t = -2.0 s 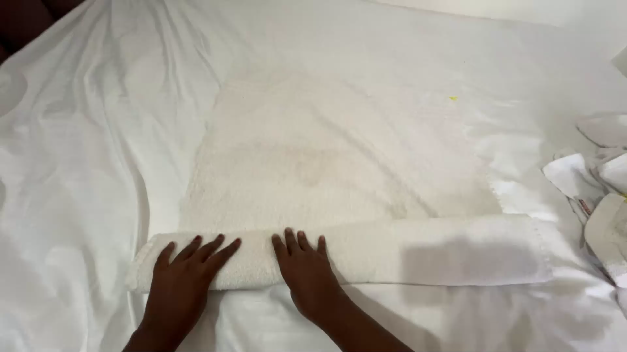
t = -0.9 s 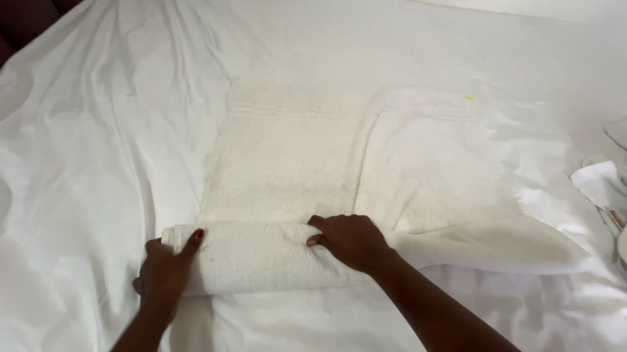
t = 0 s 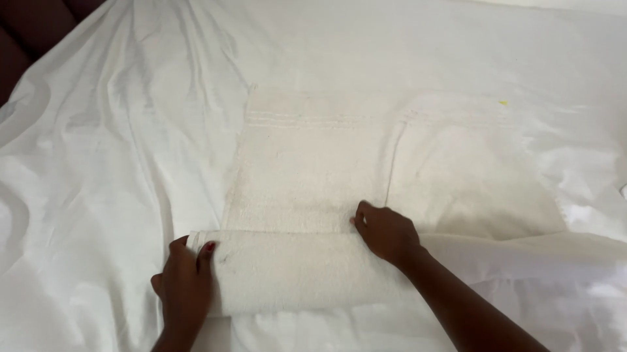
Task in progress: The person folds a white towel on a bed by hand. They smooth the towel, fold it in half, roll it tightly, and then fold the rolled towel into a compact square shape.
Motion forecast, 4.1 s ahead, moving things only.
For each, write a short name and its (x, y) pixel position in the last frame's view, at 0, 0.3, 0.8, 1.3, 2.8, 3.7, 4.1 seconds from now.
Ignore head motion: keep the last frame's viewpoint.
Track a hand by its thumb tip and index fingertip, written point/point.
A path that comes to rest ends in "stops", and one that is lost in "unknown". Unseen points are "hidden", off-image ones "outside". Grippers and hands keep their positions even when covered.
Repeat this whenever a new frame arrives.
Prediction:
white towel with woven stripes: (382, 205) (378, 216) (396, 212) (394, 212) (420, 227) (423, 228) (429, 228)
left hand: (209, 247)/(191, 244) (256, 252)/(249, 231) (288, 262)/(279, 233) (396, 263)/(384, 228) (418, 264)/(393, 256) (488, 294)/(484, 260) (518, 312)/(480, 254)
right hand: (353, 218)/(362, 220) (365, 233)/(345, 218) (384, 268)/(389, 225) (426, 247)/(428, 218) (596, 292)/(573, 276) (484, 316)/(496, 281) (548, 292)/(564, 251)

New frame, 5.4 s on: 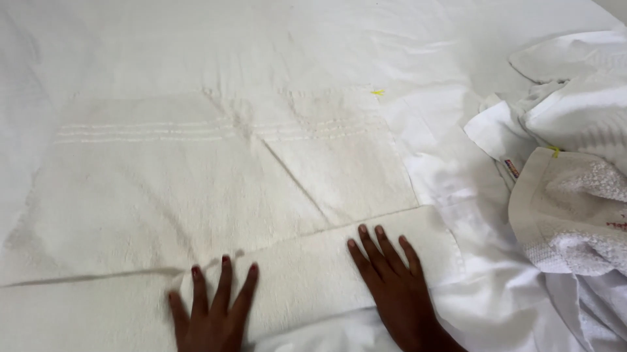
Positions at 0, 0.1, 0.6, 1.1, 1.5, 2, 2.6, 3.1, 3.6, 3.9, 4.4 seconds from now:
white towel with woven stripes: (235, 225) (234, 223) (236, 225) (240, 234) (237, 230) (245, 224) (208, 224) (188, 224) (200, 224) (182, 236) (127, 241)
left hand: (243, 300)/(254, 253) (255, 298)/(257, 252) (317, 273)/(304, 235) (219, 302)/(212, 258) (196, 286)/(184, 251) (53, 306)/outside outside outside (6, 314)/outside outside outside
right hand: (374, 272)/(352, 238) (378, 278)/(352, 245) (313, 299)/(312, 250) (387, 267)/(398, 227) (234, 290)/(243, 252) (235, 277)/(244, 241) (111, 266)/(138, 284) (83, 270)/(94, 242) outside/(1, 288) outside outside/(2, 321)

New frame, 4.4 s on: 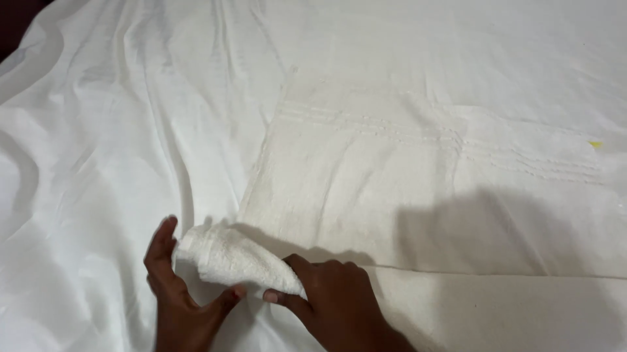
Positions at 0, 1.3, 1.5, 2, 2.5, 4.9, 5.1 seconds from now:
white towel with woven stripes: (426, 230) (406, 227) (401, 221) (402, 216) (410, 224) (431, 240) (420, 241)
left hand: (248, 281)/(169, 224) (218, 218)/(203, 226) (223, 216)/(198, 222) (283, 231)/(283, 195) (282, 236)/(282, 204) (482, 333)/(487, 298) (474, 300)/(483, 269)
right hand: (263, 297)/(287, 273) (389, 237)/(391, 246) (340, 229)/(344, 226) (318, 218)/(330, 228) (333, 273)/(354, 228) (502, 318)/(493, 284) (522, 323)/(508, 292)

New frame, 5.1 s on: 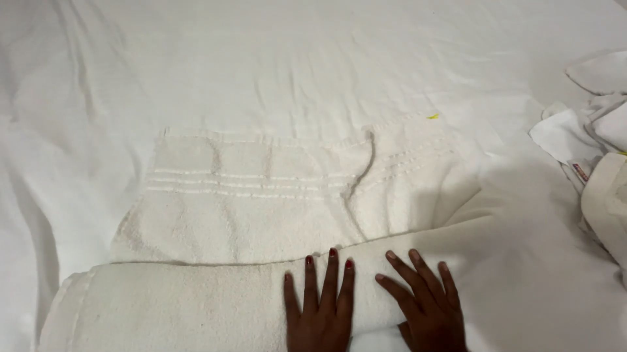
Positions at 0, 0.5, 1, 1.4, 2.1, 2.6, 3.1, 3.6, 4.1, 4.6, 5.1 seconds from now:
white towel with woven stripes: (289, 244) (286, 248) (301, 253) (303, 262) (306, 246) (311, 244) (300, 252) (304, 237) (329, 255) (335, 279) (337, 288)
left hand: (343, 293)/(347, 261) (331, 302)/(337, 270) (351, 314)/(342, 282) (356, 265)/(339, 269) (345, 250)/(338, 263) (347, 251)/(339, 253) (390, 271)/(360, 254) (368, 245)/(359, 236) (388, 262)/(378, 251) (407, 338)/(411, 277) (404, 330)/(419, 278)
right hand: (400, 303)/(377, 277) (415, 287)/(393, 257) (397, 321)/(388, 294) (417, 256)/(447, 274) (431, 237)/(458, 257) (430, 233)/(459, 251) (425, 229)/(450, 240) (423, 194)/(472, 167) (435, 262)/(436, 228) (447, 350)/(434, 280) (451, 323)/(438, 277)

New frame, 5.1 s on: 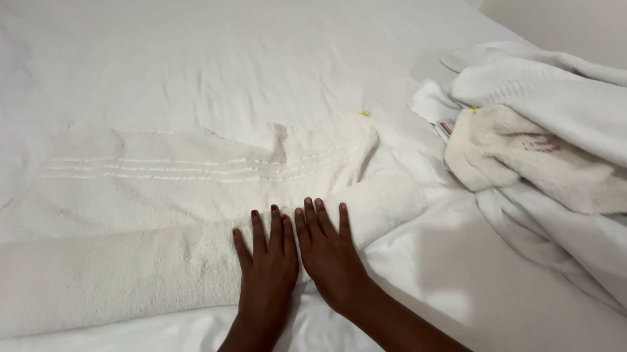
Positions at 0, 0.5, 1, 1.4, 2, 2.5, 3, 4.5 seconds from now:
white towel with woven stripes: (211, 225) (220, 230) (229, 215) (224, 215) (210, 224) (218, 228) (208, 219) (210, 216)
left hand: (280, 261)/(287, 213) (283, 276)/(295, 229) (304, 267)/(297, 194) (283, 239)/(298, 182) (275, 269)/(290, 209) (249, 256)/(286, 208) (257, 258)/(282, 203) (63, 197)/(30, 180)
right hand: (317, 248)/(300, 209) (325, 270)/(309, 230) (339, 236)/(318, 199) (340, 222)/(321, 183) (343, 246)/(317, 211) (374, 235)/(353, 198) (381, 234)/(355, 192) (41, 277)/(55, 218)

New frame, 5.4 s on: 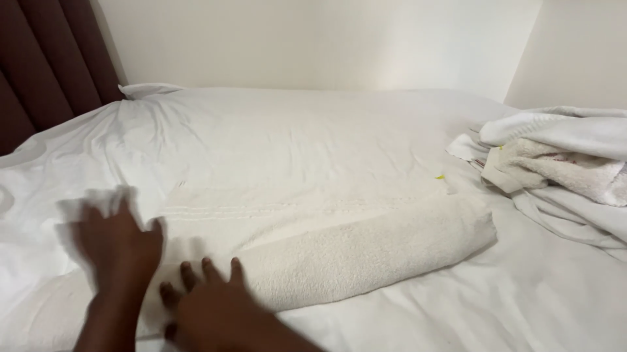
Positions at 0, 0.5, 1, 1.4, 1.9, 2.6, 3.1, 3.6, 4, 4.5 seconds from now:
white towel with woven stripes: (284, 254) (278, 269) (276, 264) (289, 259) (296, 262) (320, 263) (302, 258) (323, 270) (324, 283) (320, 282)
left hand: (173, 221)/(148, 202) (225, 255)/(208, 237) (347, 246)/(335, 227) (371, 241)/(359, 222) (396, 244)/(392, 221) (422, 250)/(406, 222) (437, 261)/(406, 219) (486, 282)/(454, 248) (413, 276)/(399, 244) (302, 262)/(290, 239)
right hand: (176, 318)/(174, 280) (319, 255)/(333, 222) (357, 250)/(356, 221) (376, 251)/(372, 224) (403, 248)/(405, 220) (430, 237)/(457, 214) (446, 223)/(453, 220) (508, 251)/(511, 243) (417, 273)/(422, 250) (406, 279)/(422, 246)

